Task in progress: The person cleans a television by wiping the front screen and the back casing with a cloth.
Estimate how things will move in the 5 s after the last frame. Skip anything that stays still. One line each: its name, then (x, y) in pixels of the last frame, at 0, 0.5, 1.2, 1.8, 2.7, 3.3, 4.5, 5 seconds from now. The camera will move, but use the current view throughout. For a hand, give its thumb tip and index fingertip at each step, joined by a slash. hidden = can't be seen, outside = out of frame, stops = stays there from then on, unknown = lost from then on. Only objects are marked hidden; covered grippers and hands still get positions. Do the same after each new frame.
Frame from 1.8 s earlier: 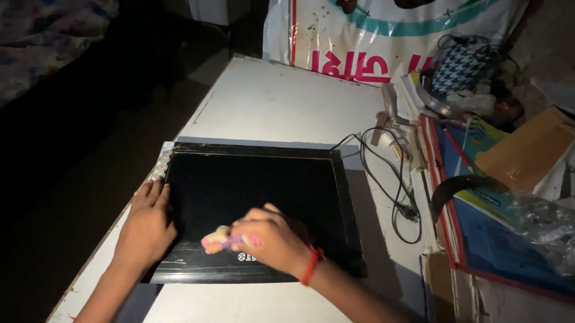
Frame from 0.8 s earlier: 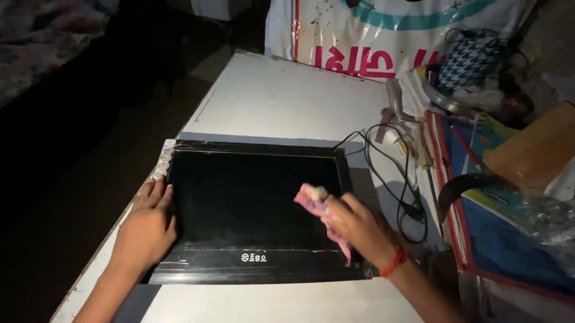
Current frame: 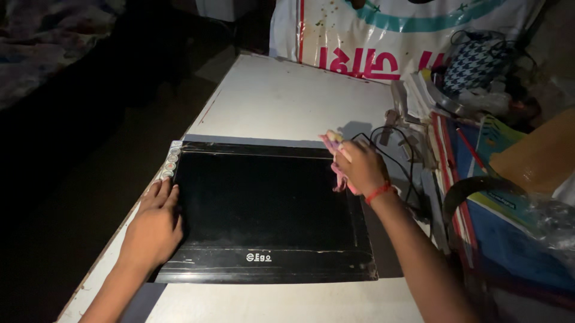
pink multicoloured cloth: (338, 155) (341, 201) (339, 207) (334, 167) (341, 210) (342, 206) (342, 161) (346, 189)
left hand: (178, 217)/(174, 185) (177, 219)/(171, 184) (245, 217)/(238, 187) (247, 219)/(240, 191) (245, 217)/(238, 188) stops
right hand: (336, 158)/(342, 147) (343, 209)/(347, 200) (342, 216)/(343, 201) (335, 167)/(336, 151) (344, 214)/(347, 207) (341, 213)/(348, 206) (333, 172)/(339, 147) (348, 201)/(352, 189)

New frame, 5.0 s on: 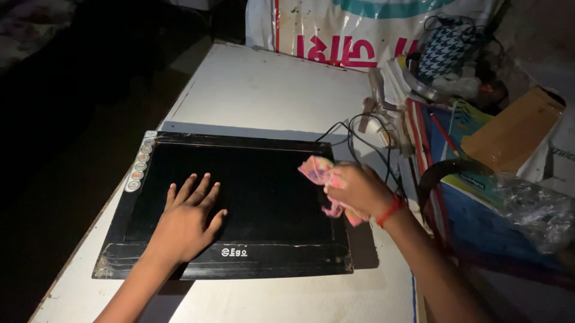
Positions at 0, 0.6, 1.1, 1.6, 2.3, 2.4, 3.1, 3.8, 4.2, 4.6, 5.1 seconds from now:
pink multicoloured cloth: (326, 179) (328, 220) (325, 181) (324, 153) (322, 159) (323, 164) (328, 217) (328, 234) (315, 234) (259, 234) (268, 235)
right hand: (328, 191)/(332, 179) (332, 229)/(330, 216) (322, 180)/(326, 179) (319, 151)/(319, 156) (325, 163)/(324, 157) (325, 167)/(326, 159) (335, 225)/(331, 215) (330, 242)/(331, 230) (319, 244)/(316, 232) (259, 244)/(261, 236) (272, 244)/(270, 236)

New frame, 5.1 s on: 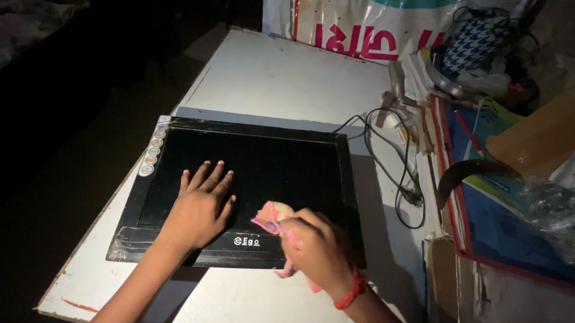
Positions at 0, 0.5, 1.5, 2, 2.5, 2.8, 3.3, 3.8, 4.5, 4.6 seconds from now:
pink multicoloured cloth: (280, 224) (337, 222) (277, 222) (246, 221) (309, 223) (328, 222) (285, 221) (242, 221) (296, 228) (319, 227)
left hand: (230, 198)/(228, 171) (230, 199)/(228, 172) (231, 200)/(228, 171) (227, 199)/(228, 171) (226, 200)/(230, 171) (225, 204)/(230, 171) (226, 207)/(229, 172) (229, 202)/(225, 170) (215, 213)/(226, 169) (214, 214)/(226, 168)
right hand: (284, 233)/(282, 225) (343, 231)/(341, 221) (274, 234)/(275, 229) (241, 227)/(242, 222) (308, 232)/(307, 224) (332, 235)/(332, 225) (286, 229)/(286, 224) (232, 223)/(236, 220) (304, 241)/(300, 230) (322, 241)/(320, 230)

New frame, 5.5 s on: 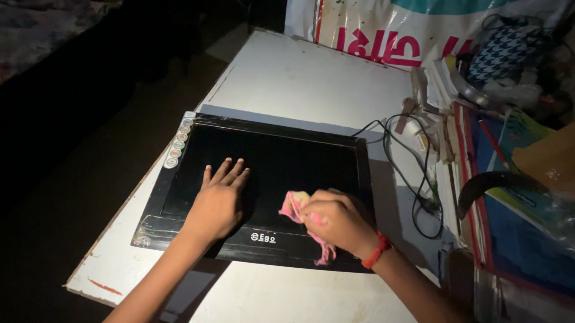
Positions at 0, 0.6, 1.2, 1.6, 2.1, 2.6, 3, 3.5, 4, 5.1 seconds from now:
pink multicoloured cloth: (302, 212) (306, 164) (307, 180) (305, 168) (305, 209) (318, 220) (274, 206) (233, 202) (245, 224) (254, 225)
left hand: (237, 207)/(245, 167) (239, 206)/(247, 167) (239, 203)/(248, 168) (241, 211)/(249, 166) (237, 197)/(243, 166) (212, 205)/(221, 167) (211, 206)/(219, 168) (211, 205)/(215, 163) (196, 204)/(197, 166) (186, 201)/(192, 164)
right hand: (305, 220)/(304, 214) (308, 165)/(308, 163) (309, 182)/(308, 183) (307, 171)/(306, 171) (313, 219)/(311, 217) (332, 226)/(323, 215) (280, 209)/(276, 203) (231, 203)/(224, 199) (256, 223)/(252, 217) (265, 223)/(253, 222)

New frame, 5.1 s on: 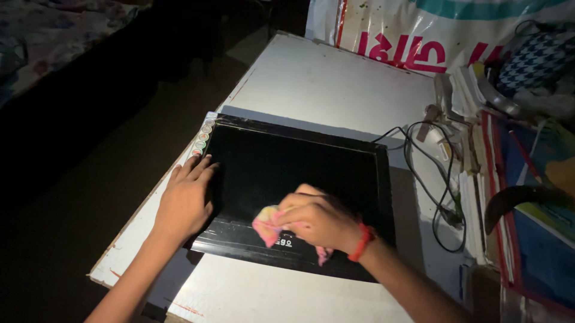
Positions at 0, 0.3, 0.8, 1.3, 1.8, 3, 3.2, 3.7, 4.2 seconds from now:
pink multicoloured cloth: (274, 225) (229, 216) (224, 212) (228, 218) (316, 231) (228, 218) (217, 211) (218, 219) (311, 232)
left hand: (208, 199)/(214, 162) (202, 192)/(210, 157) (196, 180)/(202, 152) (196, 185)/(202, 155) (197, 191)/(200, 157) (201, 166)/(202, 155) (194, 165)/(201, 157) (200, 166)/(198, 155) (208, 179)/(200, 152)
right hand: (285, 223)/(273, 222) (237, 217)/(227, 216) (213, 209)/(212, 209) (240, 225)/(232, 217) (329, 240)/(321, 231) (214, 217)/(216, 216) (209, 207)/(216, 208) (217, 221)/(208, 217) (321, 240)/(312, 233)

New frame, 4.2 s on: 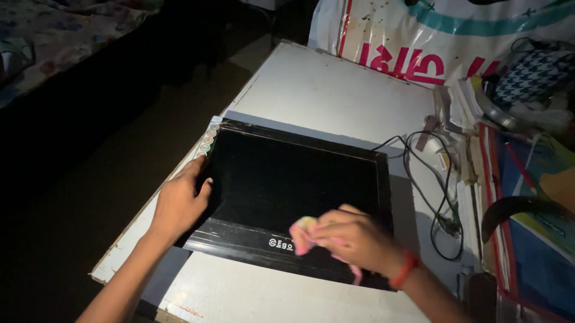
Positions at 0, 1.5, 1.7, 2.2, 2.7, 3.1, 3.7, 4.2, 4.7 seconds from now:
pink multicoloured cloth: (311, 235) (216, 210) (216, 211) (222, 218) (320, 235) (335, 241) (240, 247) (223, 212) (317, 166)
left hand: (209, 181)/(202, 153) (194, 163)/(201, 157) (196, 163)/(200, 157) (202, 167)/(199, 155) (204, 169)/(199, 156) (211, 169)/(200, 154) (206, 166)/(198, 156) (201, 163)/(197, 155) (212, 157)/(192, 140)
right hand: (320, 244)/(311, 236) (209, 206)/(212, 207) (209, 207)/(215, 208) (230, 228)/(224, 219) (332, 248)/(324, 237) (343, 254)/(338, 244) (248, 257)/(242, 251) (210, 208)/(210, 207) (314, 174)/(319, 163)

